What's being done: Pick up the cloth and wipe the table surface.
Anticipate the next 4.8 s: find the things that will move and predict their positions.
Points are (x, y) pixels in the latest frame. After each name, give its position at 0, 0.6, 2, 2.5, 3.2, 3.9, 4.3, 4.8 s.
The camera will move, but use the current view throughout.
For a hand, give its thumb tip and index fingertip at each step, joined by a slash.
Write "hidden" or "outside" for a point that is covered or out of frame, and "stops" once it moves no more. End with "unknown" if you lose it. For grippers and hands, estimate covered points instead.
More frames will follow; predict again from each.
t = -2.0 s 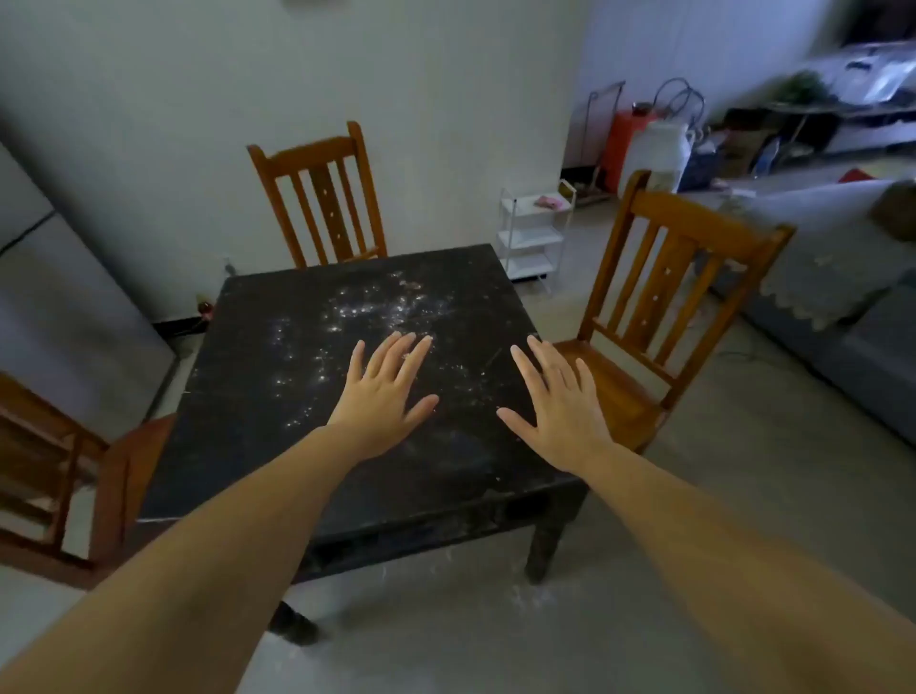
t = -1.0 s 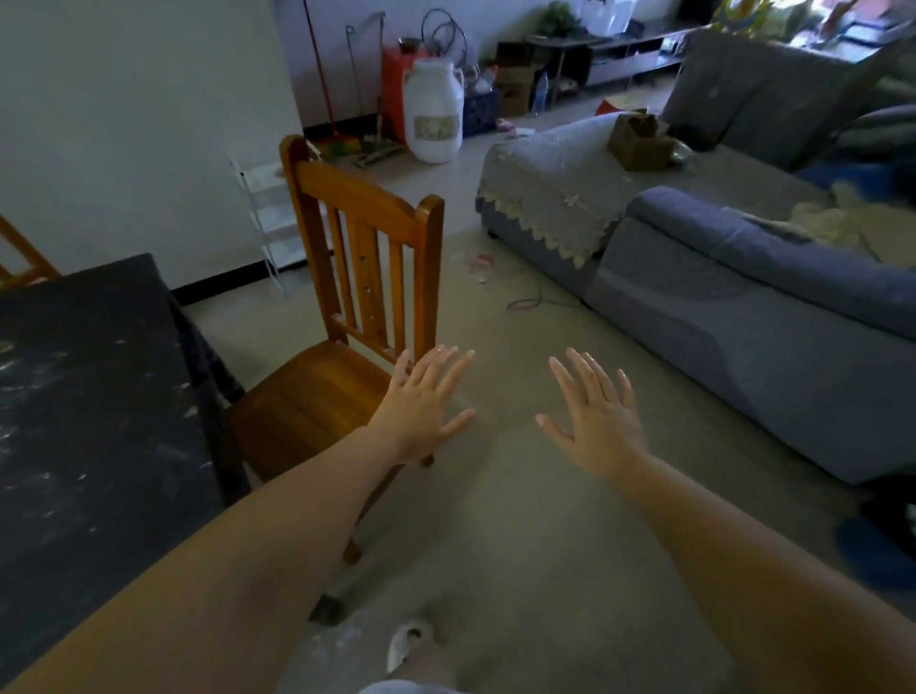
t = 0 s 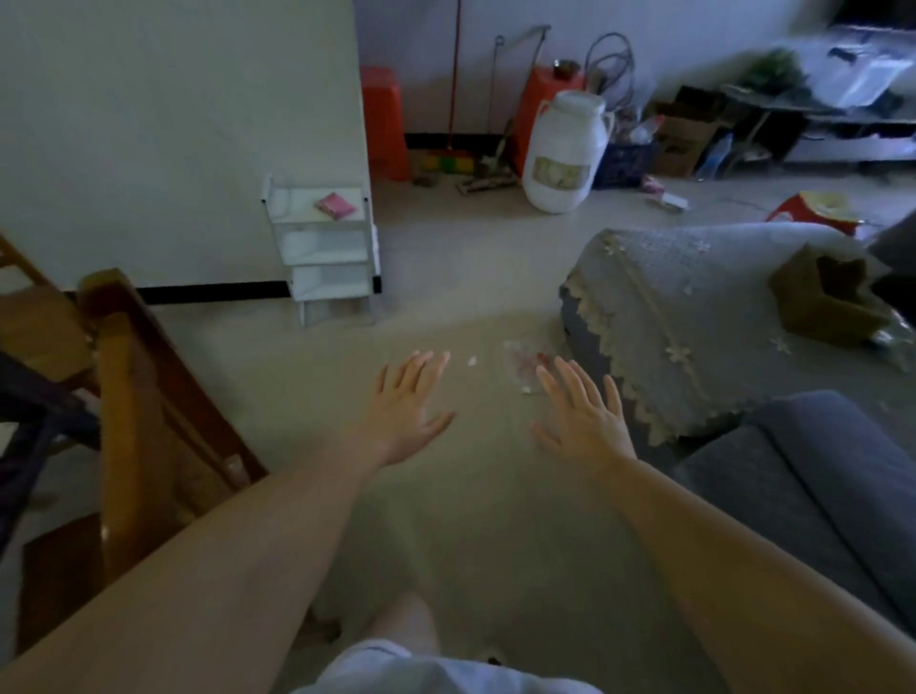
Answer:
pink cloth: (335, 206) (335, 206) (331, 198) (249, 146) (299, 403) outside hidden hidden
left hand: (453, 411)/(443, 348) (336, 196)/(319, 169) (313, 218)/(305, 203) (258, 173)/(230, 180) (396, 429)/(359, 482) unknown
right hand: (530, 416)/(543, 359) (391, 194)/(396, 175) (342, 206)/(323, 198) (264, 148)/(244, 154) (312, 393)/(291, 411) outside unknown

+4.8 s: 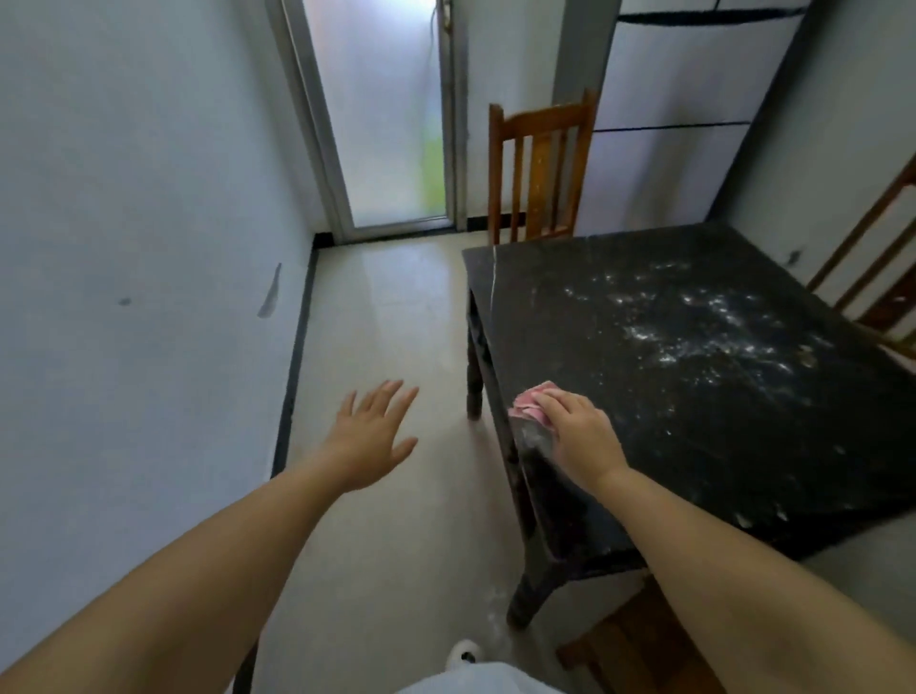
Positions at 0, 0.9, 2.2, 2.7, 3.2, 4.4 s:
pink cloth: (534, 403) (725, 363) hidden (901, 358) (837, 304) (766, 266)
left hand: (417, 432)/(414, 378) (635, 311)/(668, 296) (720, 319)/(735, 315) (716, 319)/(733, 317) (677, 265)/(688, 262) (654, 248)/(666, 246)
right hand: (544, 428)/(531, 396) (726, 372)/(722, 355) unknown

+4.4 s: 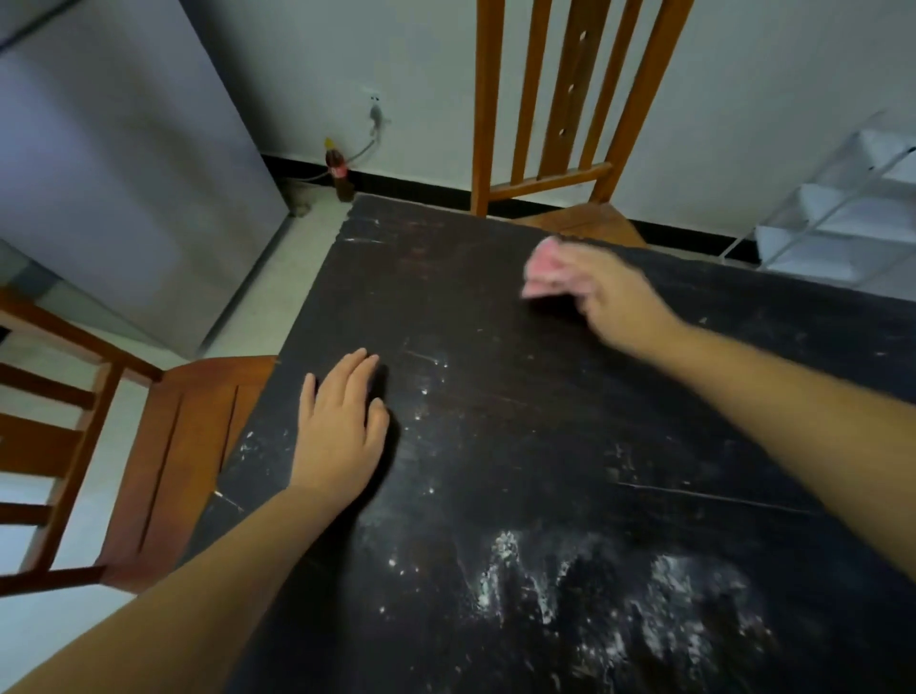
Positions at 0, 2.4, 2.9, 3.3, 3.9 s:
pink cloth: (552, 272) (328, 378) (366, 675) (431, 545) (521, 565)
left hand: (376, 396)/(375, 353) (244, 478)/(245, 442) (285, 494)/(278, 448) (317, 508)/(323, 452) (424, 528)/(419, 481)
right hand: (577, 286)/(538, 271) (370, 383)/(310, 358) (402, 645)/(338, 644) (462, 559)/(390, 534) (540, 568)/(487, 555)

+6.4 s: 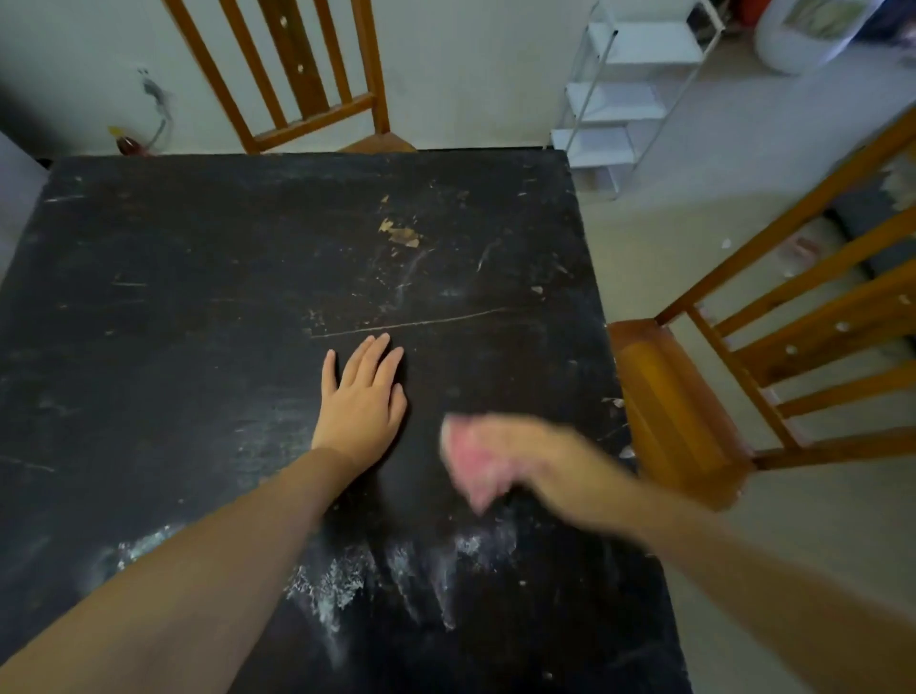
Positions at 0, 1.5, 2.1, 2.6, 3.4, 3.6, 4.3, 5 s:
pink cloth: (478, 459) (359, 638) (335, 686) outside (325, 516) (355, 470) outside outside
left hand: (397, 385)/(393, 355) outside/(174, 632) outside/(121, 663) outside/(94, 659) outside/(90, 651) outside/(89, 649) outside outside
right hand: (491, 479)/(468, 492) (393, 681)/(382, 604) outside/(359, 635) outside (378, 545)/(324, 512) (387, 513)/(346, 462) outside outside

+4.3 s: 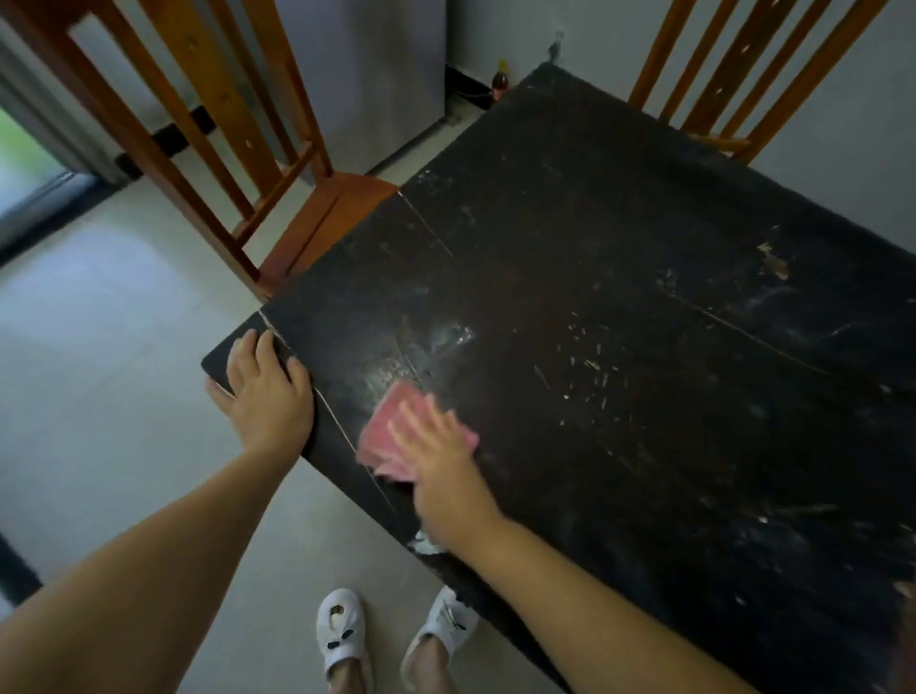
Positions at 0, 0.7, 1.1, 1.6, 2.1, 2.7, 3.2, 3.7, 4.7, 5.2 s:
pink cloth: (404, 431) (341, 381) (342, 344) (365, 230) (247, 349) (338, 383) (401, 406) (535, 451) (543, 426) (384, 587)
left hand: (289, 357)/(268, 336) (258, 341)/(236, 318) (254, 335)/(235, 318) (249, 330)/(239, 318) (154, 315)/(214, 318) (245, 333)/(252, 337) (307, 361)/(288, 321) (339, 388)/(327, 340) (388, 429)/(396, 382) (405, 442)/(411, 400)
right hand: (442, 465)/(391, 405) (383, 376)/(338, 338) (368, 362)/(327, 335) (383, 246)/(352, 222) (289, 351)/(232, 320) (367, 398)/(330, 362) (436, 432)/(403, 382) (556, 506)/(547, 443) (573, 471)/(565, 415) (372, 602)/(362, 567)

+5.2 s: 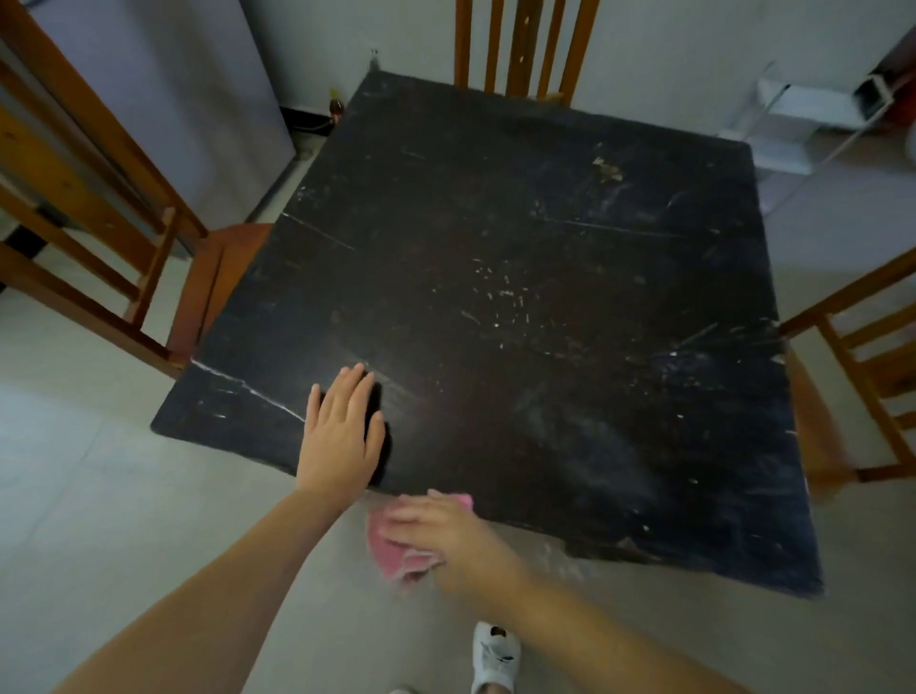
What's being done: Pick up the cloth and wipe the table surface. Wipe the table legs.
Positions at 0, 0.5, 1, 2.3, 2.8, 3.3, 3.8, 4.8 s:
pink cloth: (409, 537) (495, 518) (578, 529) (793, 553) (713, 536) (650, 471) (783, 600) (627, 559)
left hand: (377, 409)/(368, 380) (448, 427)/(438, 398) (477, 457)/(475, 416) (611, 467)/(587, 426) (616, 470)/(585, 426) (613, 471)/(585, 427) (679, 624)/(696, 593) (650, 559)/(648, 521)
right hand: (404, 552)/(384, 531) (468, 550)/(467, 504) (564, 550)/(546, 508) (823, 539)/(773, 523) (738, 517)/(688, 499) (646, 505)/(627, 446) (764, 630)/(788, 581) (628, 554)/(620, 551)

